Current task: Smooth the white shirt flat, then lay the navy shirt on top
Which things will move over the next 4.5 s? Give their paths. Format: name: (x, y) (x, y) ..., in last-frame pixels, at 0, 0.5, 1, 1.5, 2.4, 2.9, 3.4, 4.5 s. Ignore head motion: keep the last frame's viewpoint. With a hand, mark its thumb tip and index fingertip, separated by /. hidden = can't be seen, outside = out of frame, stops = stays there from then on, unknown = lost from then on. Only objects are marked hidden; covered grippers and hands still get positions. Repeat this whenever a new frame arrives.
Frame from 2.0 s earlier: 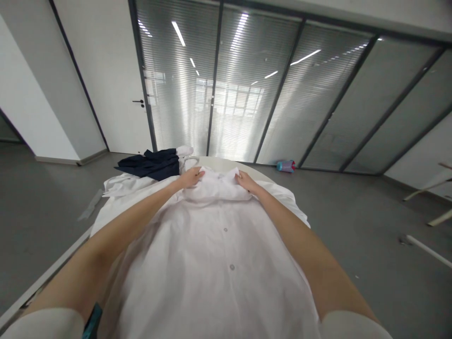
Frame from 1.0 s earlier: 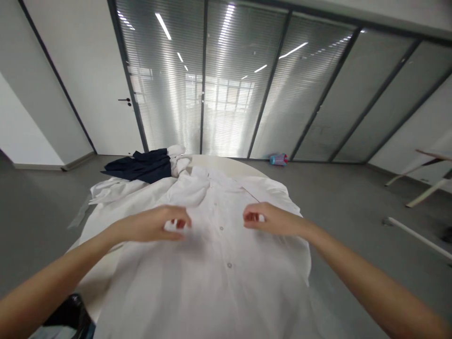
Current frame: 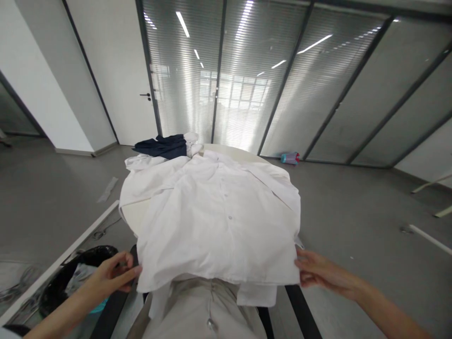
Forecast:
white button-up shirt: (220, 217) (222, 218) (224, 222) (224, 206) (229, 228) (226, 224) (218, 224) (219, 227)
left hand: (144, 266)/(134, 274) (149, 273)/(152, 282) (144, 295)/(152, 284) (117, 229)/(143, 220) (167, 309)/(174, 294) (138, 295)/(155, 284) (165, 203)/(153, 183) (141, 209)/(149, 197)
right hand: (293, 260)/(283, 259) (295, 248)/(292, 253) (297, 247)/(288, 244) unknown

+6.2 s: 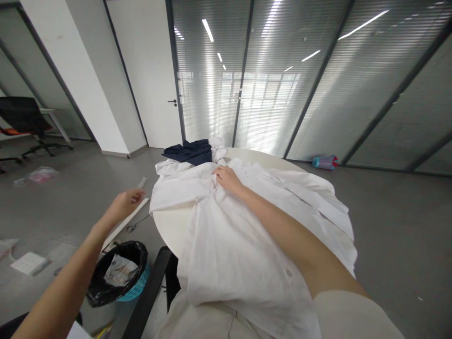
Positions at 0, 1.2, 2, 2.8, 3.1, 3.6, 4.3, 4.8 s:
white button-up shirt: (247, 235) (250, 233) (258, 237) (263, 239) (258, 239) (257, 239) (260, 238) (255, 229)
left hand: (149, 192)/(148, 188) (205, 166)/(206, 164) (279, 180)/(286, 182) (284, 175)/(280, 169) (305, 190)/(298, 189) (317, 208)/(312, 192) (301, 187)/(296, 179) (245, 179)/(246, 176)
right hand: (218, 175)/(211, 176) (269, 168)/(266, 168) (339, 250)/(348, 238) (366, 202)/(373, 209) (346, 253)/(350, 249) (368, 239)/(365, 240) (337, 186)/(335, 186) unknown

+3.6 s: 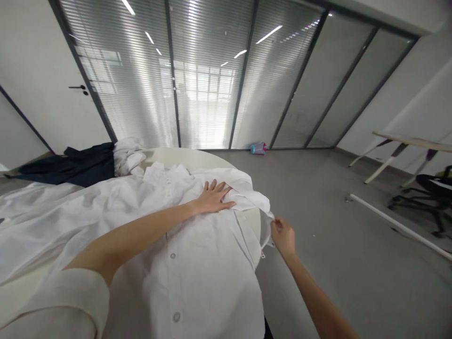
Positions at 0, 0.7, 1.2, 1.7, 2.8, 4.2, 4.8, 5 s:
white button-up shirt: (187, 252) (190, 249) (154, 258) (132, 260) (128, 278) outside stops
navy short-sleeved shirt: (76, 166) (76, 166) (76, 166) (76, 166) (76, 166) (86, 158) (12, 147) (97, 266)
left hand: (234, 205)/(232, 188) (223, 185)/(220, 175) (161, 189)/(164, 184) (137, 199)/(140, 188) (129, 202)/(134, 196) (77, 148)/(76, 147) outside/(4, 87) (59, 333)/(79, 310)
right hand: (273, 221)/(272, 222) (252, 176)/(252, 176) unknown

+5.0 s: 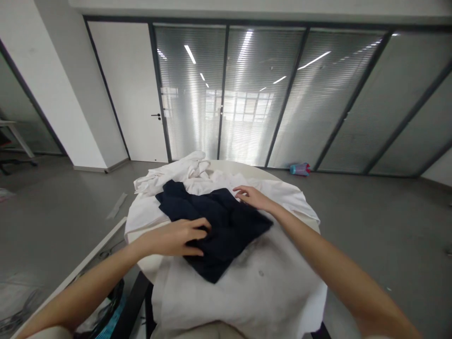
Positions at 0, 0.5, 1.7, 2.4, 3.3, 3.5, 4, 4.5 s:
navy short-sleeved shirt: (215, 224) (214, 232) (209, 244) (205, 239) (212, 234) (216, 195) (233, 102) (202, 235)
left hand: (204, 253)/(207, 247) (184, 227)/(196, 210) (217, 182)/(215, 180) (151, 188)/(157, 183) (206, 180)/(200, 181) (196, 136)/(192, 138) (133, 49)/(133, 54) (142, 233)/(140, 236)
right hand: (236, 194)/(231, 192) (251, 234)/(250, 232) (258, 220)/(261, 217) (263, 217)/(264, 214) (282, 199)/(283, 202) (281, 153)/(283, 156) (338, 86)/(326, 96) (225, 315)/(217, 298)

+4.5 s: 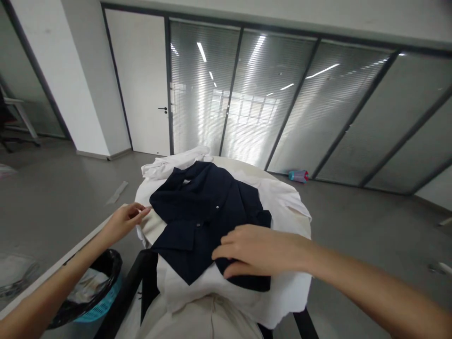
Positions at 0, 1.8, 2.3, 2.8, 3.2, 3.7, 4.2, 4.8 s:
navy short-sleeved shirt: (208, 212) (222, 128) (227, 164) (231, 203) (225, 234) stops
left hand: (152, 209)/(148, 213) (173, 126)/(174, 128) unknown

